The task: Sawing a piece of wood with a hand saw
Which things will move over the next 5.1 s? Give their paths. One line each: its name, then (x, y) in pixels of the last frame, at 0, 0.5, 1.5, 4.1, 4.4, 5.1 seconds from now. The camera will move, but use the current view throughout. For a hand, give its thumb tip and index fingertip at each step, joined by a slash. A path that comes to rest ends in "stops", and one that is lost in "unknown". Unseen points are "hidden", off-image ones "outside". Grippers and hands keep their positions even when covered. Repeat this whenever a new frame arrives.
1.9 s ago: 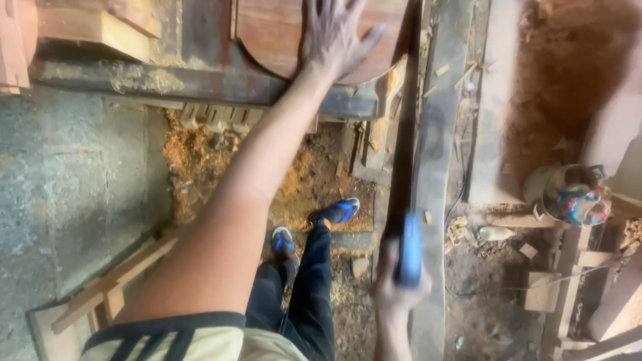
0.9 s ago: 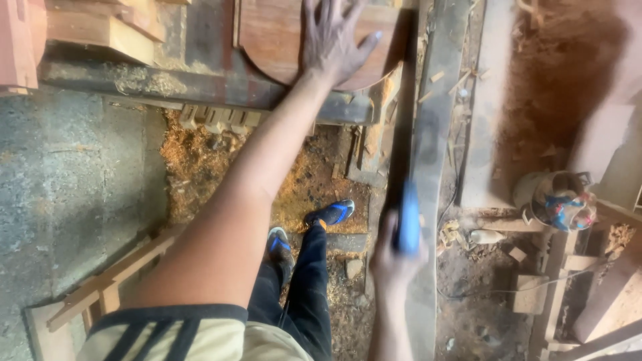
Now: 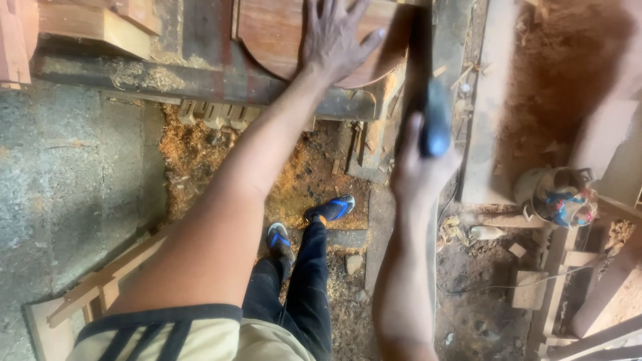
hand saw with blue handle: (423, 70) (401, 194) (406, 148) (402, 165) (398, 196) (399, 188)
right hand: (414, 127)/(412, 126) (382, 257)/(379, 268) (391, 218)/(390, 226) (400, 279)/(378, 252) (388, 290)/(375, 283) (396, 280)/(380, 277)

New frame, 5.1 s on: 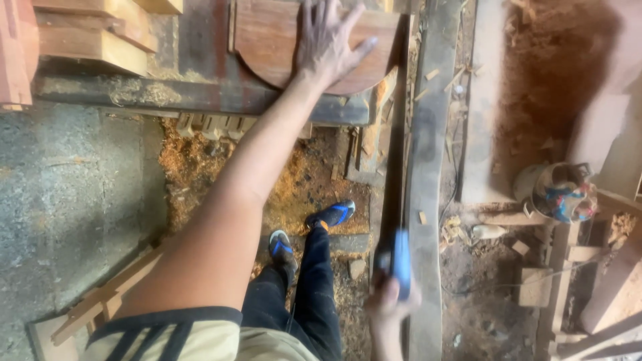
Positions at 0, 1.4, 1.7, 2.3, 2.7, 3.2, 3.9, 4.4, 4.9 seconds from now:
hand saw with blue handle: (396, 191) (402, 133) (428, 55) (431, 268) (464, 203) (458, 177) (447, 197) (464, 195) (464, 171)
half-round reddish wooden board: (315, 45) (315, 45) (316, 46) (318, 40) (319, 25) outside (310, 29) (309, 17) (315, 17)
left hand: (378, 37)/(361, 2) (377, 37)/(361, 4) (377, 41)/(358, 3) (361, 105)/(341, 23) (362, 89)/(352, 13) outside (309, 64)/(347, 30) (311, 43)/(348, 23) (305, 32)/(326, 28)
right hand: (397, 282)/(382, 280) (405, 219)/(387, 214) (430, 133)/(402, 146) (435, 320)/(420, 325) (471, 261)/(448, 272) (458, 214)/(442, 243) (442, 228)/(425, 256) (458, 218)/(436, 244) (461, 206)/(439, 230)

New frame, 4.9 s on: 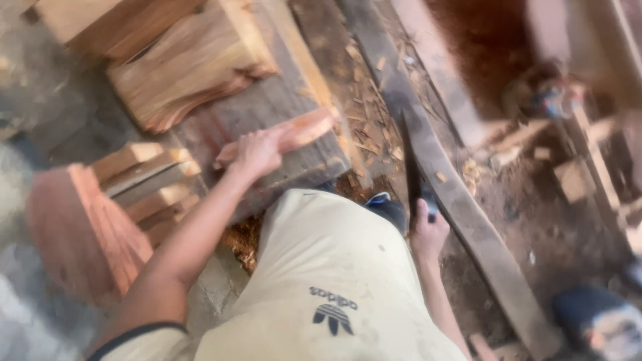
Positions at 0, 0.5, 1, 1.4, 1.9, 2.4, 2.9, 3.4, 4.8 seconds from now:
hand saw with blue handle: (414, 175) (393, 155) (371, 176) (389, 173) (376, 171) (372, 157) (379, 150) (399, 155) (408, 168)
half-round reddish wooden board: (278, 137) (269, 159) (264, 169) (178, 61) (182, 49) (177, 51) stops
half-round reddish wooden board: (68, 233) (68, 233) (68, 233) (68, 233) (68, 233) (99, 219) (108, 210) (228, 131) (286, 115)
left hand: (277, 151)/(287, 138) (269, 163)/(275, 153) (263, 175)/(265, 168) (173, 78)/(183, 58) (233, 86)/(176, 36) (94, 197)/outside (98, 235)/(14, 227) (235, 183)/(168, 129) (278, 140)/(288, 111)
right hand: (423, 199)/(418, 219) (417, 160)/(420, 185) (391, 171)/(397, 196) (402, 176)/(419, 189) (392, 181)/(409, 177) (384, 179)/(393, 193) (397, 168)/(408, 174) (420, 175)/(419, 195) (421, 180)/(424, 190)

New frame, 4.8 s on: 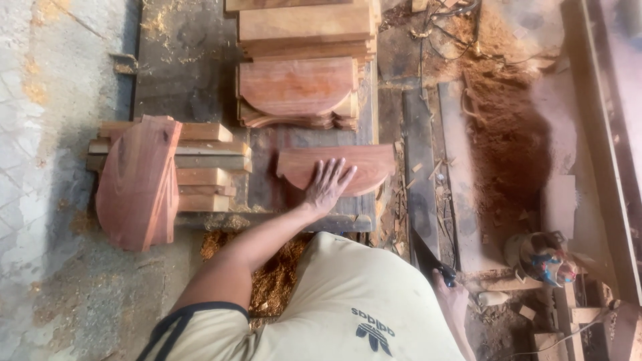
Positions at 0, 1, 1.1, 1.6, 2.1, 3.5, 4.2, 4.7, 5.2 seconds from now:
hand saw with blue handle: (427, 259) (417, 258) (417, 254) (429, 318) outside (411, 336) (413, 344) (407, 331) (426, 313)
left hand: (330, 184)/(354, 166) (387, 196)/(393, 180) (351, 177)/(348, 148) (341, 178)/(325, 155) (332, 193)/(314, 174) (334, 196)/(315, 178) (333, 194)/(315, 176) (333, 196)/(315, 178) (339, 165)/(324, 148)
right hand: (436, 274)/(435, 284) (424, 268)/(424, 283) (426, 266)/(421, 283) (433, 345)/(448, 347) outside (417, 344)/(423, 346) (416, 351)/outside (413, 341)/(415, 355) (433, 333)/(431, 343)

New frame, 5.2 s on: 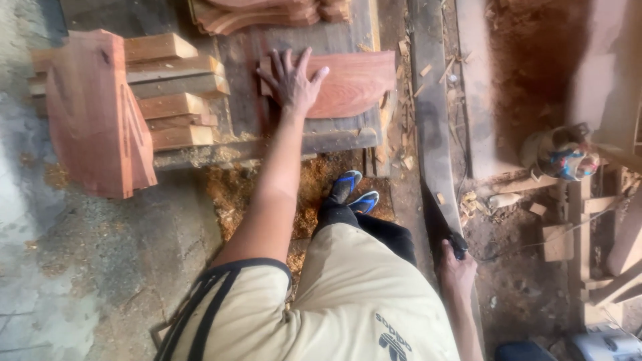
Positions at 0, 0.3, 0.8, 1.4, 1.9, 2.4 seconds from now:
hand saw with blue handle: (439, 223) (436, 226) (425, 162) (423, 123) (423, 131) (408, 125)
half-round reddish wooden board: (329, 83) (334, 96) (335, 97) (333, 99) (331, 99) (328, 98)
left hand: (328, 68)/(308, 49) (335, 86)/(314, 68) (363, 83)/(347, 64) (377, 72)/(370, 65) (383, 60)/(374, 65) (391, 59)/(374, 71)
right hand: (447, 241)/(444, 251) (443, 243)/(438, 250) (427, 202)/(426, 203) (422, 186)/(428, 180) (423, 190)/(431, 183) (405, 174)/(420, 160)

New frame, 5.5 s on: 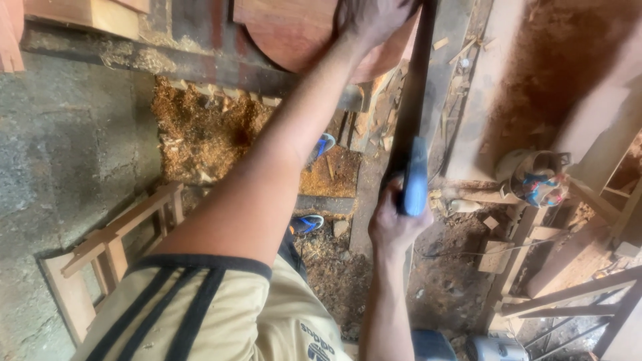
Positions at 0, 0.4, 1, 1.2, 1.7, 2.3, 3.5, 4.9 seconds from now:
hand saw with blue handle: (414, 110) (417, 90) (422, 72) (423, 64) (414, 85) (419, 70) (413, 83) (396, 175)
right hand: (395, 178)/(389, 191) (395, 167)/(389, 177) (410, 122)/(431, 103) (405, 128)/(409, 120) (402, 139)/(427, 119) (406, 131)/(399, 129) (401, 147)/(393, 140) (372, 255)/(373, 256)

